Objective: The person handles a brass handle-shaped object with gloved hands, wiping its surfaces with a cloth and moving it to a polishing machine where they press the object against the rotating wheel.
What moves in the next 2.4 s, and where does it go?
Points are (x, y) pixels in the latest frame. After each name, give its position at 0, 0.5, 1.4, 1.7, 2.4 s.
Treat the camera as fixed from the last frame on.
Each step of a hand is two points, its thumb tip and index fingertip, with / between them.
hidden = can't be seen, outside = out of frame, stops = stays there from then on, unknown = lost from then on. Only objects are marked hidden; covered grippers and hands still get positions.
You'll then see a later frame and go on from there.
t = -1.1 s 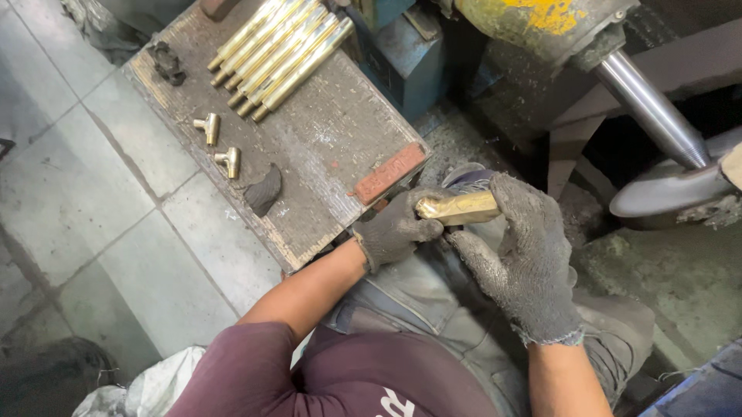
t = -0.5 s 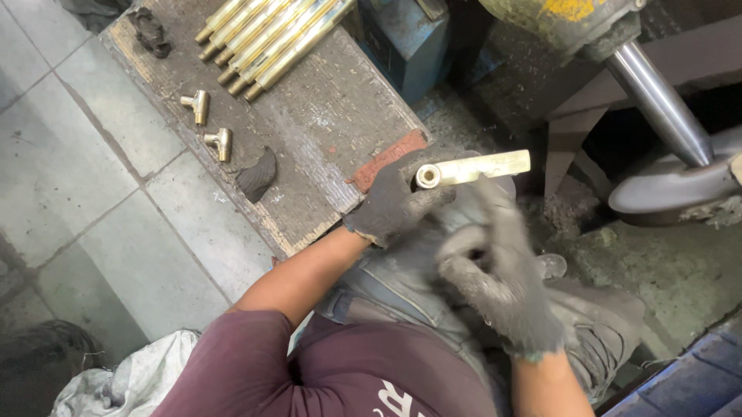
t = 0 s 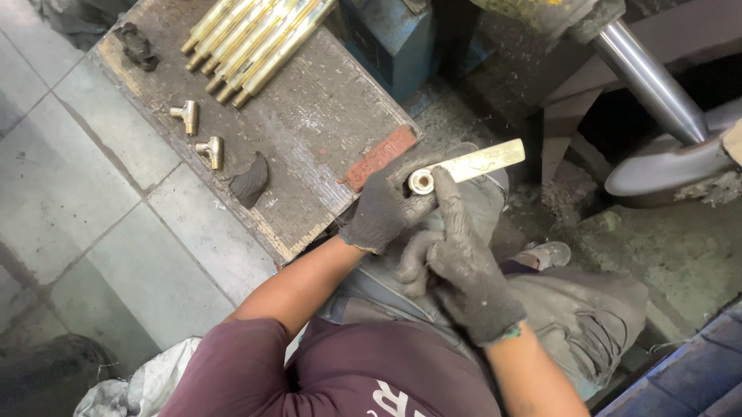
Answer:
flat brass lever handle: (467, 166) (480, 171) (474, 235) (398, 188) (313, 138)
left hand: (438, 189)/(436, 157) (452, 195)/(448, 161) (457, 254)/(464, 209) (387, 213)/(389, 182) (319, 158)/(286, 128)
right hand: (439, 247)/(432, 177) (434, 250)/(453, 176) (503, 227)/(497, 222) (451, 183)/(461, 164) (340, 157)/(323, 135)

